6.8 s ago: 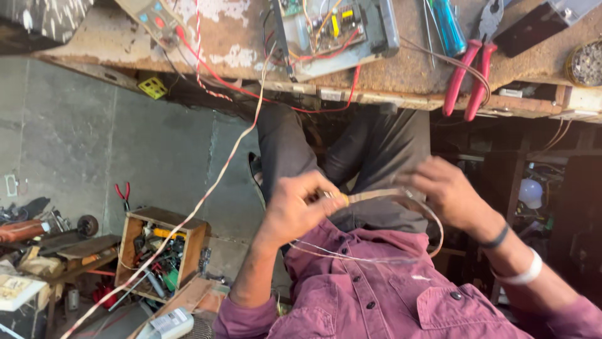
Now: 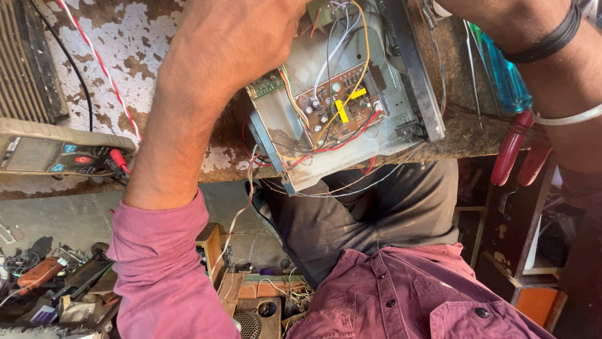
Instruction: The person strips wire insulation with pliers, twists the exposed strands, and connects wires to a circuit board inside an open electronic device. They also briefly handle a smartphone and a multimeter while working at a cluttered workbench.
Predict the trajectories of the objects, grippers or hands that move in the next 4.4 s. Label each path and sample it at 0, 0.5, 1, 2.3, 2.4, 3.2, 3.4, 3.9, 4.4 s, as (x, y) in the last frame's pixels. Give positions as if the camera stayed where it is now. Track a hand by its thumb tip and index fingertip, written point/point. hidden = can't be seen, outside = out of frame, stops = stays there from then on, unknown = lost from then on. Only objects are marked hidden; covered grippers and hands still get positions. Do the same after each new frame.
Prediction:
green circuit board: (327, 11) (327, 14) outside outside outside outside outside outside outside
left hand: (290, 8)/(290, 4) (287, 14)/(287, 11) (288, 18)/outside (249, 2)/outside outside outside outside (287, 5)/outside (323, 42)/outside

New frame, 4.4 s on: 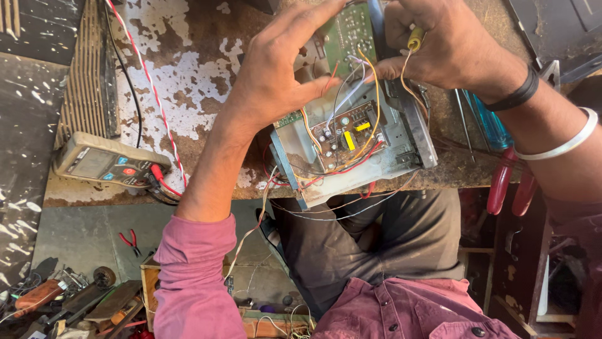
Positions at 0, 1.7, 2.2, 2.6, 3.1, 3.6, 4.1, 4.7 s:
smartphone in a brown case: hidden hidden (321, 333) outside outside outside outside outside
left hand: (336, 86)/(336, 4) (336, 319)/(336, 307) outside/(309, 315) outside/(294, 337) outside outside outside/(366, 331) outside/(370, 332)

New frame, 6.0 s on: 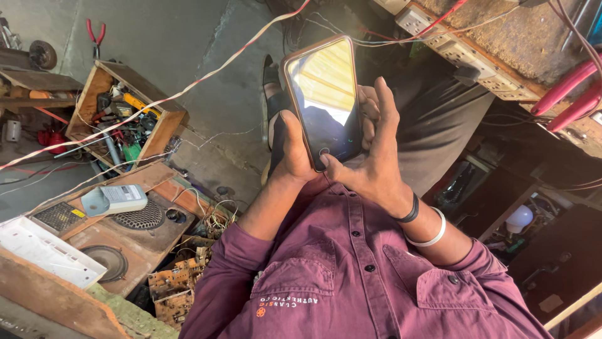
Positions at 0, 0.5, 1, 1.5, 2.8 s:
smartphone in a brown case: (324, 102) (315, 105) (262, 210) (275, 205) hidden
left hand: (275, 114)/(348, 94) (268, 118)/(347, 104) (264, 221)/(258, 207) (283, 217)/(269, 177) outside
right hand: (323, 159)/(383, 84) (355, 151)/(386, 82) (294, 210)/(274, 189) (297, 206)/(289, 198) outside

